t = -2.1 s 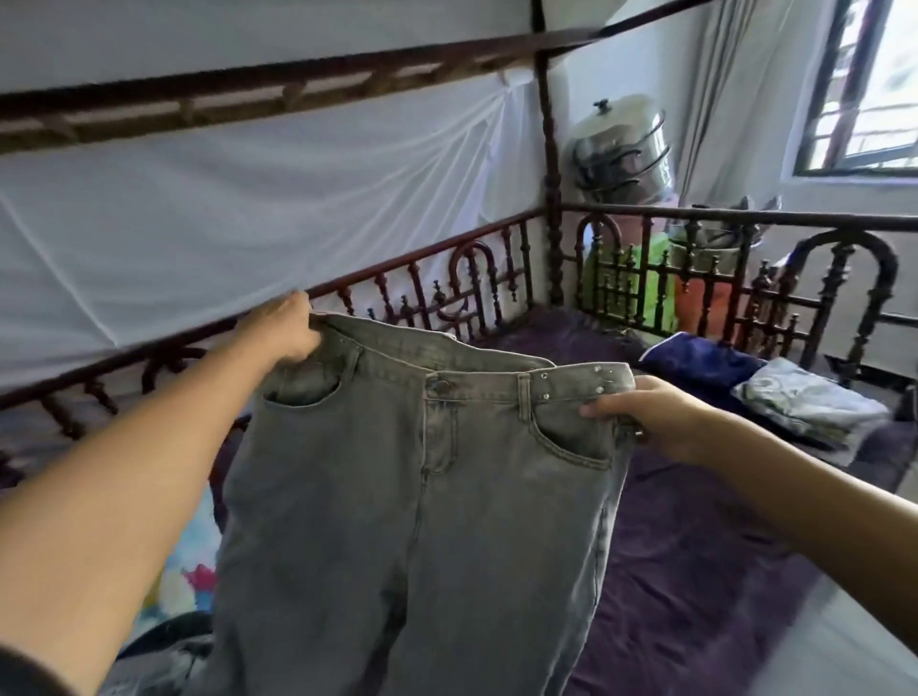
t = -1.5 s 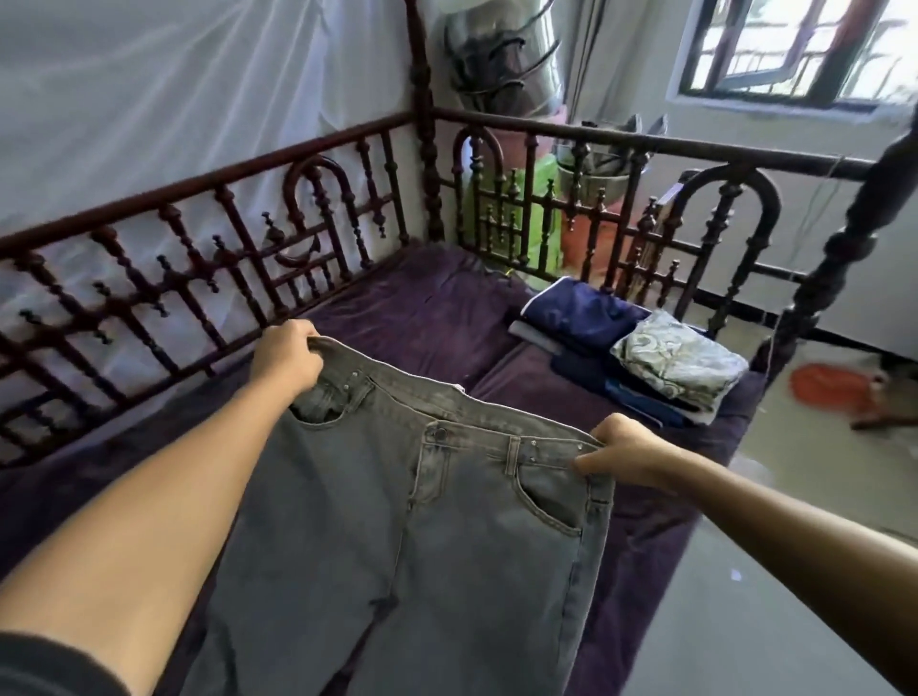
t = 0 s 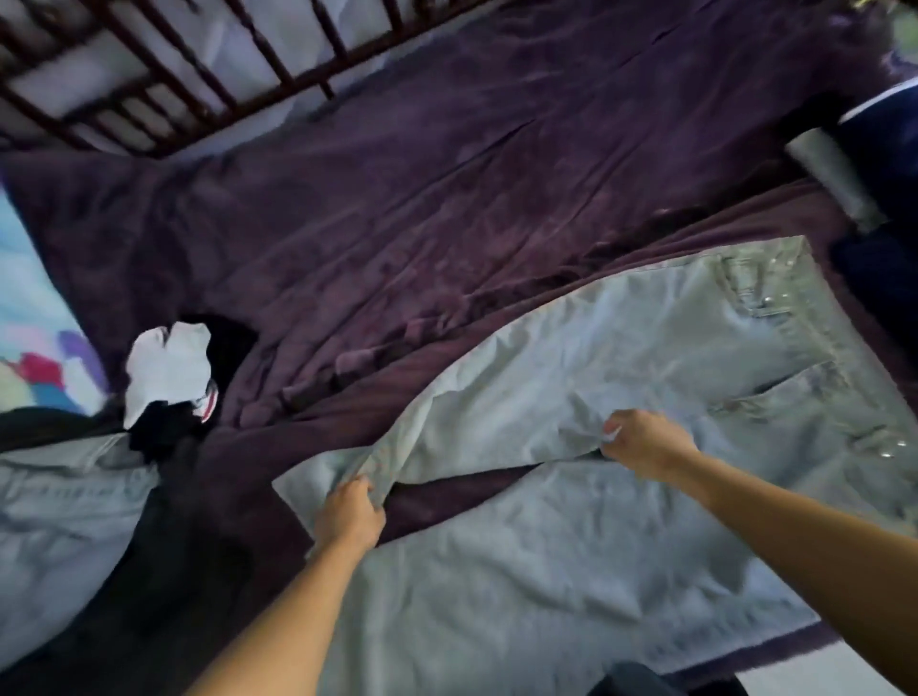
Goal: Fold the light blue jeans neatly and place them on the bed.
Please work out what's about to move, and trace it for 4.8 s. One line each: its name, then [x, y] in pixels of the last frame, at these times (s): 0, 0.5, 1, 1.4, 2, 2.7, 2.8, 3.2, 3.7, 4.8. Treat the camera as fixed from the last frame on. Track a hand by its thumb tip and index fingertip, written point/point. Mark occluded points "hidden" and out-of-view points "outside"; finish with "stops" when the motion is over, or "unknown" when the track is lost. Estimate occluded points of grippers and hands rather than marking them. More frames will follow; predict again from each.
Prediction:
light blue jeans with studded waistband: [617, 459] [535, 473] [524, 442] [523, 474] [536, 487] [555, 482] [561, 486] [577, 478] [563, 422] [533, 399]
left hand: [379, 505]/[371, 482] [331, 555]/[325, 532] [269, 433]/[265, 432] [271, 484]/[251, 451] [283, 611]/[269, 584] [655, 675]/[644, 629] [659, 661]/[652, 612] [643, 639]/[639, 644] [524, 433]/[522, 424] [378, 603]/[355, 545]
right hand: [603, 448]/[600, 435] [379, 437]/[389, 445] [377, 426]/[374, 422] [439, 499]/[439, 491] [462, 563]/[447, 505] [880, 591]/[851, 522] [915, 566]/[876, 503] outside/[913, 513] [860, 310]/[859, 306] [536, 459]/[526, 439]

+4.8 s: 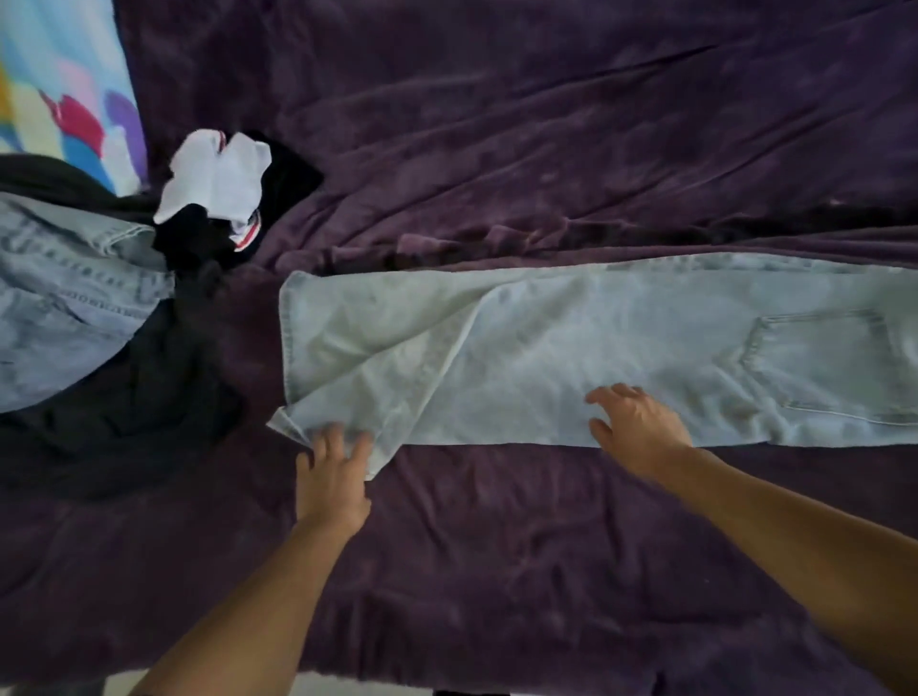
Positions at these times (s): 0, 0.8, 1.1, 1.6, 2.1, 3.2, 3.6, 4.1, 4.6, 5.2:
light blue jeans with studded waistband: [617, 352] [532, 342] [521, 346] [643, 344] [688, 354] [634, 342] [595, 353] [609, 354] [529, 338] [593, 341]
left hand: [369, 498]/[363, 432] [308, 328]/[295, 340] [312, 344]/[308, 348] [483, 281]/[474, 276] [644, 384]/[641, 341] [537, 403]/[534, 386] [583, 401]/[585, 373] [588, 399]/[619, 347] [377, 365]/[391, 357] [594, 426]/[612, 399]
right hand: [596, 416]/[588, 392] [411, 349]/[422, 308] [414, 346]/[430, 307] [613, 403]/[637, 374] [837, 402]/[840, 377] [654, 353]/[631, 326] [720, 364]/[747, 358] [721, 344]/[752, 326] [468, 367]/[475, 329] [631, 308]/[620, 266]

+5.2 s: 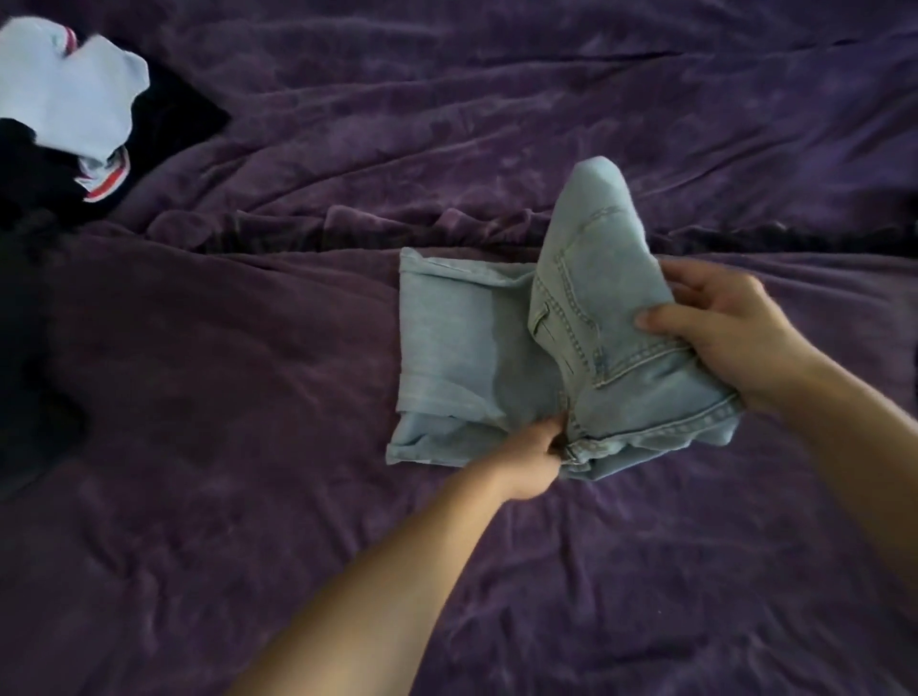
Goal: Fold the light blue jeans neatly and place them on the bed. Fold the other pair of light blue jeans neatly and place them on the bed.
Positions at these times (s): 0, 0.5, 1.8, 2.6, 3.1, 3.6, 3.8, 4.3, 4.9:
light blue jeans with studded waistband: [559, 352] [507, 340] [601, 492] outside outside outside outside outside outside
left hand: [567, 453]/[583, 420] [338, 326]/[339, 323] [540, 448]/[534, 396] outside outside outside outside outside outside
right hand: [633, 321]/[622, 269] [493, 360]/[503, 311] [628, 512]/[660, 453] outside outside outside outside outside outside

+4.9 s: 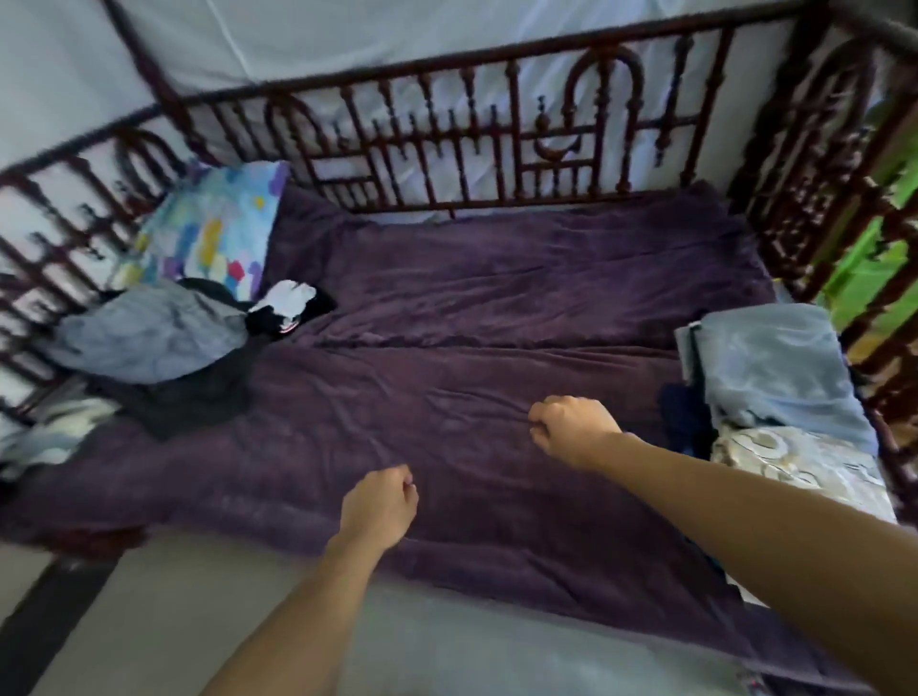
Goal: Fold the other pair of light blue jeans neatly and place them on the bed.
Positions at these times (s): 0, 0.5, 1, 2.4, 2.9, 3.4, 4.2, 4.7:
light blue jeans with green tag: [151, 330] [151, 330] [151, 330] [122, 329] [164, 350] [164, 354] [152, 339] outside
left hand: [409, 480]/[411, 477] [103, 519]/[113, 513] [41, 433]/[47, 438] [71, 317]/[78, 314] [143, 362]/[160, 359] [214, 335]/[225, 333] [178, 303]/[181, 301] outside
right hand: [530, 423]/[531, 416] [244, 437]/[256, 431] [184, 382]/[195, 377] [145, 321]/[152, 316] [210, 372]/[223, 370] [199, 420]/[216, 423] [205, 369]/[210, 367] outside

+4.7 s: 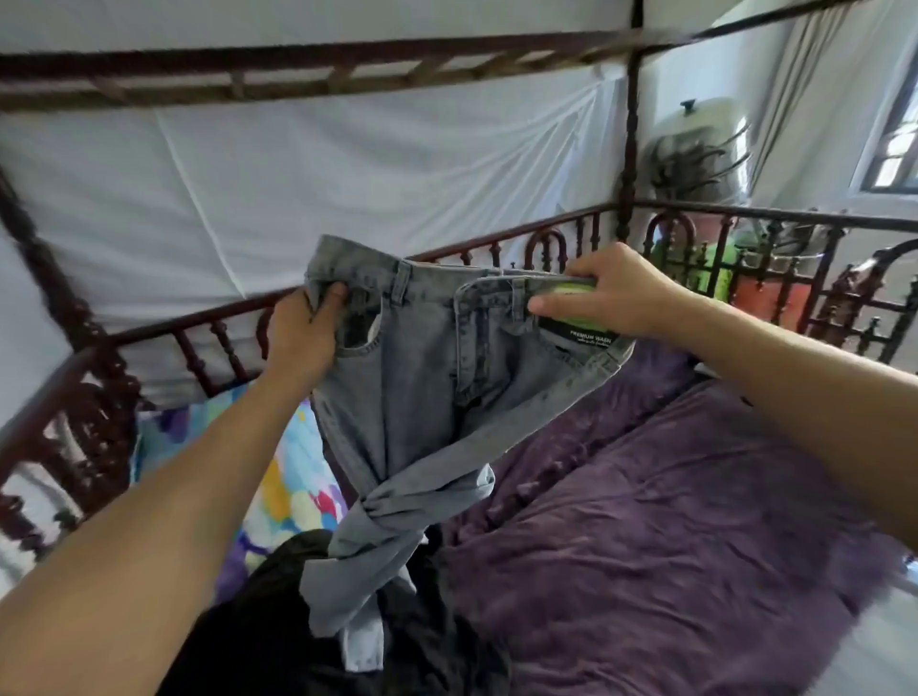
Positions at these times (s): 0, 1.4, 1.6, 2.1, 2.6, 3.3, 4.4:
light blue jeans with green tag: [427, 431] [712, 454] [725, 460] [744, 451] [734, 531] [718, 542] [718, 542]
left hand: [339, 284]/[346, 304] [690, 262]/[679, 268] [695, 294]/[694, 297] [750, 304]/[755, 306] [748, 364]/[745, 362] [658, 528]/[652, 532] [625, 617]/[594, 610]
right hand: [528, 303]/[591, 308] [875, 334]/[894, 344] [865, 354]/[888, 362] [868, 355]/[884, 362] [863, 425]/[871, 425] [722, 463]/[717, 467] [666, 596]/[642, 582]

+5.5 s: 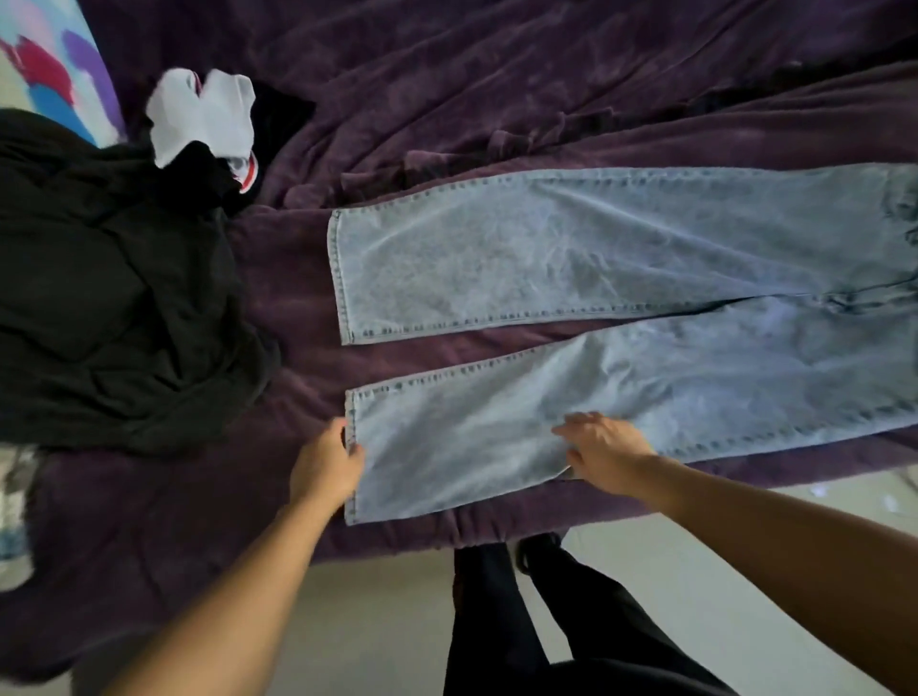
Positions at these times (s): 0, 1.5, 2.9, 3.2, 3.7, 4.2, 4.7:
light blue jeans with green tag: [660, 316] [619, 325] [722, 236] [667, 250] [586, 247] [592, 260] [661, 235]
left hand: [357, 442]/[343, 419] [693, 436]/[690, 426] [576, 376]/[559, 359] [496, 434]/[480, 376] [332, 297]/[330, 293] [365, 281]/[347, 291] [490, 195]/[477, 200]
right hand: [568, 447]/[550, 427] outside [799, 270]/[778, 268] [635, 287]/[629, 291] [499, 221]/[497, 222] [478, 278]/[489, 241] [593, 263]/[605, 234]

